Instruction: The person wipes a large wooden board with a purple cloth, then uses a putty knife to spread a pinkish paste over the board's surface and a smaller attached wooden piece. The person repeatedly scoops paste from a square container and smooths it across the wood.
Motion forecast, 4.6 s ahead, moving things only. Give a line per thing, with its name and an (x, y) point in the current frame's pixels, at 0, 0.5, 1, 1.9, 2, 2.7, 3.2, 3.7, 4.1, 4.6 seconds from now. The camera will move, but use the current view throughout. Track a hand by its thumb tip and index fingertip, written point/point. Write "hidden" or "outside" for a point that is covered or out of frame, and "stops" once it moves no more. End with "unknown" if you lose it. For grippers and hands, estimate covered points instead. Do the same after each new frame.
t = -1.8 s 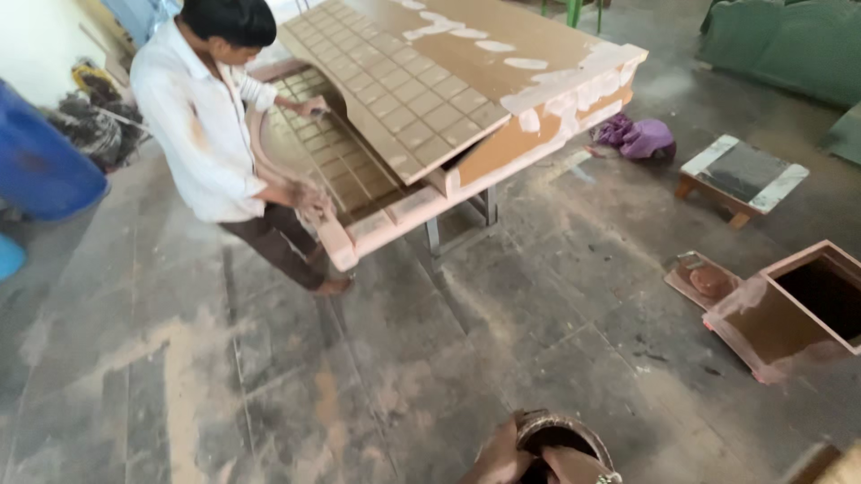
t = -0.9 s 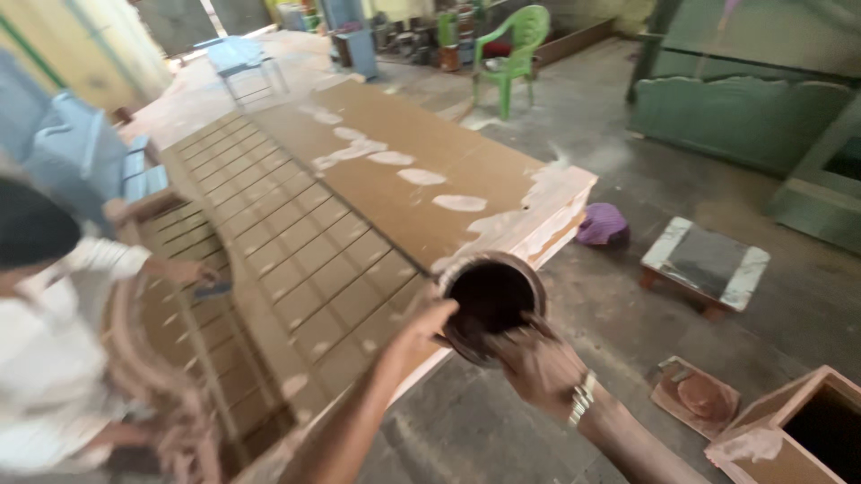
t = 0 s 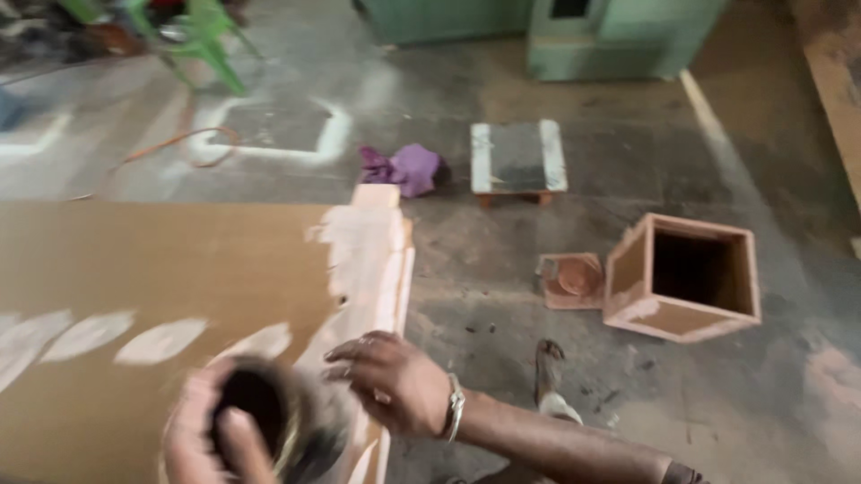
square board with pink putty: (572, 280) (572, 280) (576, 275) (546, 276) (550, 268) (655, 275) (790, 473) outside outside outside
flat metal putty knife: (548, 269) (548, 269) (548, 269) (536, 265) (542, 259) (645, 310) outside outside outside outside
left hand: (253, 425)/(227, 394) (542, 262)/(544, 269) (552, 259)/(552, 251) (524, 259)/(526, 258) (530, 254)/(533, 256) (602, 295)/(614, 295) (714, 437)/(716, 439) outside outside outside
right hand: (366, 390)/(336, 379) (563, 275)/(558, 271) (571, 306)/(576, 308) (578, 294)/(584, 290) (589, 280)/(592, 277) (647, 335)/(652, 336) outside outside outside outside

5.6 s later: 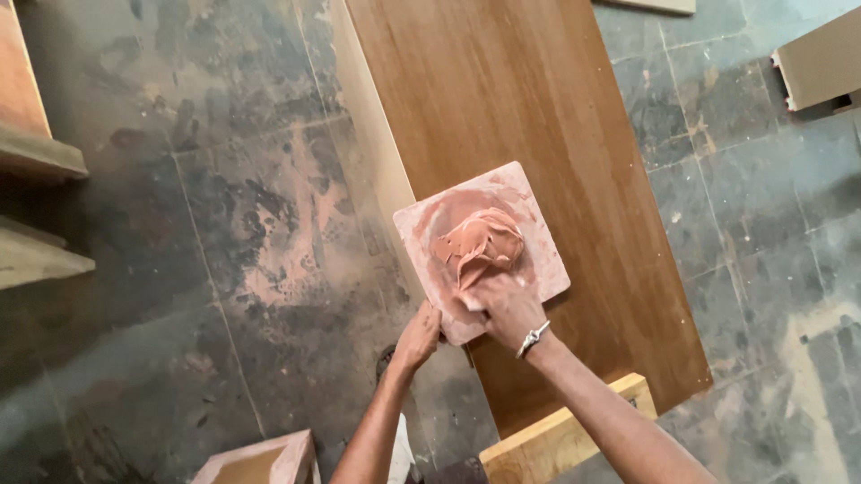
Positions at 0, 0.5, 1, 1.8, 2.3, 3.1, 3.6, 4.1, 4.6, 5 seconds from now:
flat metal putty knife: (474, 293) (471, 308) (490, 325) outside outside (578, 455) (557, 476) (549, 481) outside (570, 474)
left hand: (439, 315)/(445, 304) (409, 305)/(404, 289) (424, 354)/(406, 322) (474, 455)/(473, 432) (464, 442)/(473, 432) (459, 435)/(471, 434) (457, 427)/(472, 434) (455, 427)/(470, 435) (459, 429)/(474, 437) (504, 451)/(505, 444)
right hand: (480, 313)/(467, 294) (483, 317)/(469, 291) (490, 346)/(485, 331) outside outside/(520, 483) (573, 471)/(577, 448) outside/(562, 473) outside/(553, 477) outside outside/(563, 464)

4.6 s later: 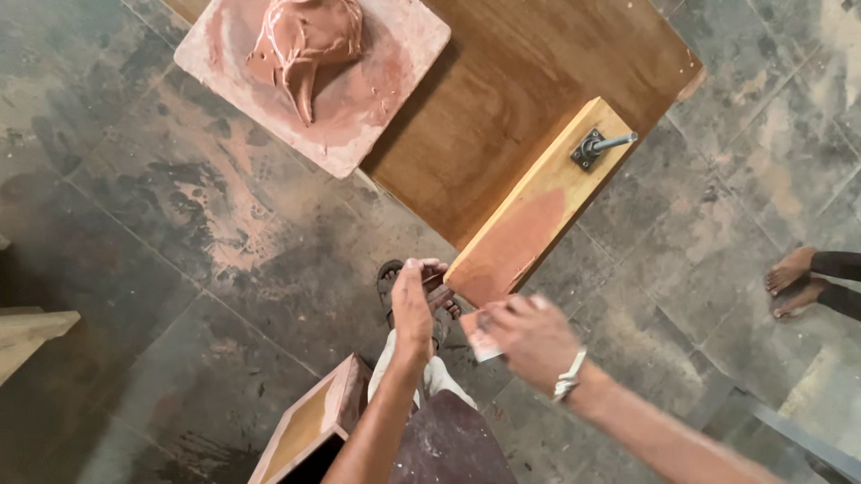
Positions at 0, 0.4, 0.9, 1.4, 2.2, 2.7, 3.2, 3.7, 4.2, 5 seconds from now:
flat metal putty knife: (486, 332) (548, 246) (528, 240) (559, 199) (548, 251) (510, 268) (605, 198) (584, 222) (623, 187) (509, 287)
left hand: (408, 264)/(434, 266) (456, 257)/(462, 253) (480, 248)/(478, 234) (488, 220)/(491, 219) (485, 200)/(487, 198) (483, 195)/(485, 195) (491, 201)/(489, 200) (491, 205)/(488, 203) (492, 216)/(486, 211) (491, 209)/(486, 204)
right hand: (499, 337)/(480, 315) (558, 262)/(535, 240) (542, 252)/(526, 231) (572, 228)/(557, 196) (558, 262)/(547, 229) (524, 277)/(513, 251) (619, 216)/(599, 191) (599, 250)/(578, 214) (626, 209)/(621, 176) (532, 298)/(515, 270)

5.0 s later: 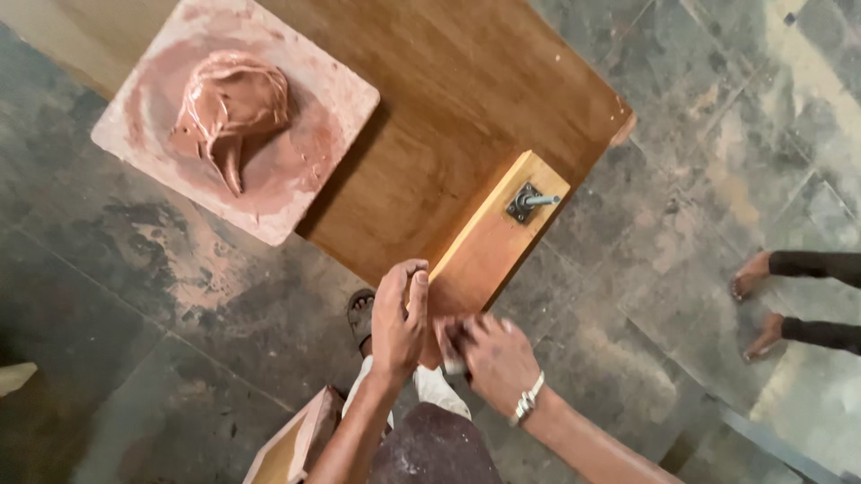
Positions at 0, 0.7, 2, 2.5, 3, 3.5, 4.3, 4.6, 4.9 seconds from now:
flat metal putty knife: (449, 344) (520, 291) (482, 345) (439, 349) (462, 343) (435, 331) (518, 275) (516, 261) (520, 272)
left hand: (421, 275)/(419, 266) (435, 282)/(431, 272) (417, 280)/(415, 272) (409, 284)/(409, 275) (412, 295)/(413, 289) (431, 271)/(438, 271) (520, 240)/(511, 226) (527, 232)/(515, 213) (537, 229)/(513, 198)
right hand: (472, 354)/(454, 327) (529, 306)/(515, 282) (498, 346)/(477, 325) (455, 364)/(445, 343) (468, 365)/(454, 335) (456, 346)/(452, 326) (520, 279)/(516, 274) (511, 277)/(518, 260) (521, 273)/(517, 274)

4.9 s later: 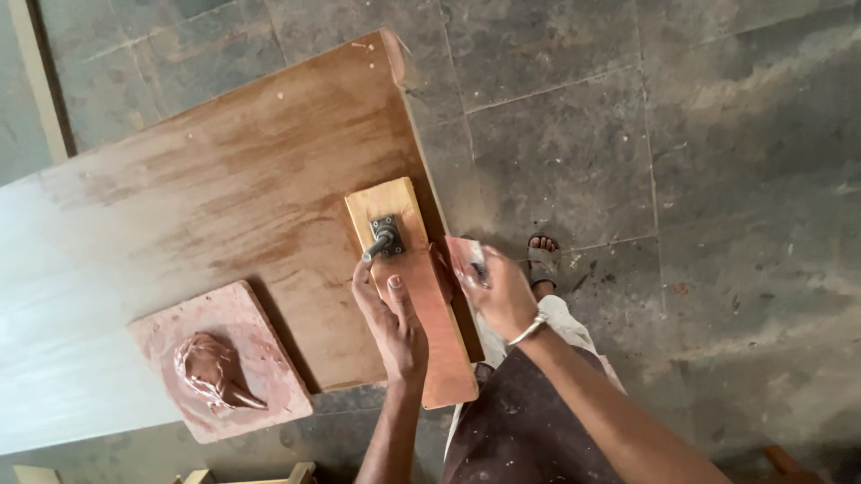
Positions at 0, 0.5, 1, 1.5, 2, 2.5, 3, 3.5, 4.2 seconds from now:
flat metal putty knife: (465, 262) (468, 254) (436, 225) (449, 238) (436, 193) (445, 279) (452, 261) (475, 295) (225, 425)
left hand: (394, 278)/(368, 257) (389, 271)/(358, 248) (387, 267)/(359, 245) (389, 259)/(360, 237) (396, 262)/(362, 239) (398, 274)/(367, 252) (401, 289)/(373, 264) (386, 330)/(378, 307) (285, 448)/(268, 444)
right hand: (463, 268)/(469, 262) (471, 253)/(473, 266) (443, 230)/(448, 242) (446, 237)/(454, 255) (433, 192)/(447, 224) (455, 293)/(460, 278) (451, 273)/(457, 262) (474, 297)/(478, 314) (240, 434)/(217, 420)

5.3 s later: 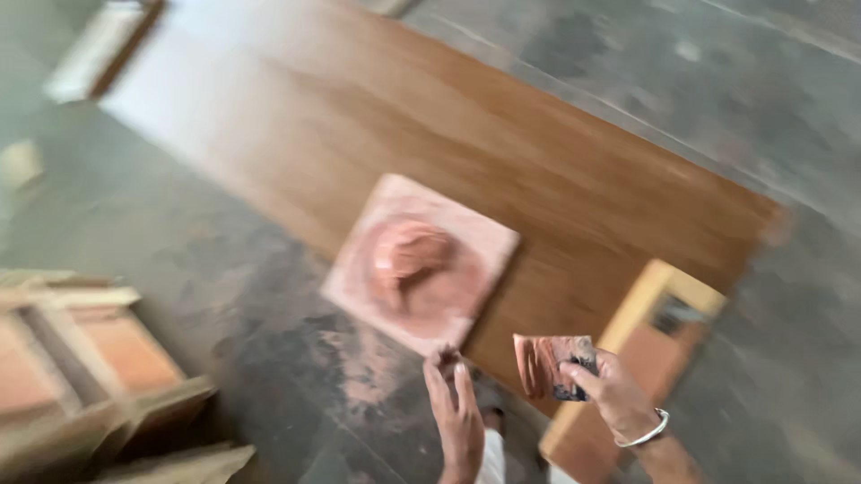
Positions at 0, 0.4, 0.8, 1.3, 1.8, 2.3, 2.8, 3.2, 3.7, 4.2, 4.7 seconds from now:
flat metal putty knife: (554, 367) (700, 422) (679, 359) (672, 360) (645, 420) (661, 401) (646, 446) (634, 467) (658, 459) (682, 344) (669, 391)
left hand: (458, 369)/(447, 347) (657, 397)/(654, 380) (642, 396)/(641, 379) (642, 394)/(640, 378) (644, 403)/(643, 386) (635, 403)/(636, 387) (632, 405)/(632, 390) (631, 406)/(631, 391) (629, 407)/(631, 391) (620, 407)/(621, 389) (638, 399)/(639, 385)
right hand: (562, 362)/(553, 362) (709, 427)/(697, 435) (672, 367)/(675, 375) (668, 363)/(662, 392) (649, 423)/(646, 421) (661, 400)/(655, 422) (646, 443)/(637, 440) (633, 471)/(624, 483) (658, 468)/(646, 479) (674, 357)/(685, 354) (667, 393)/(661, 414)

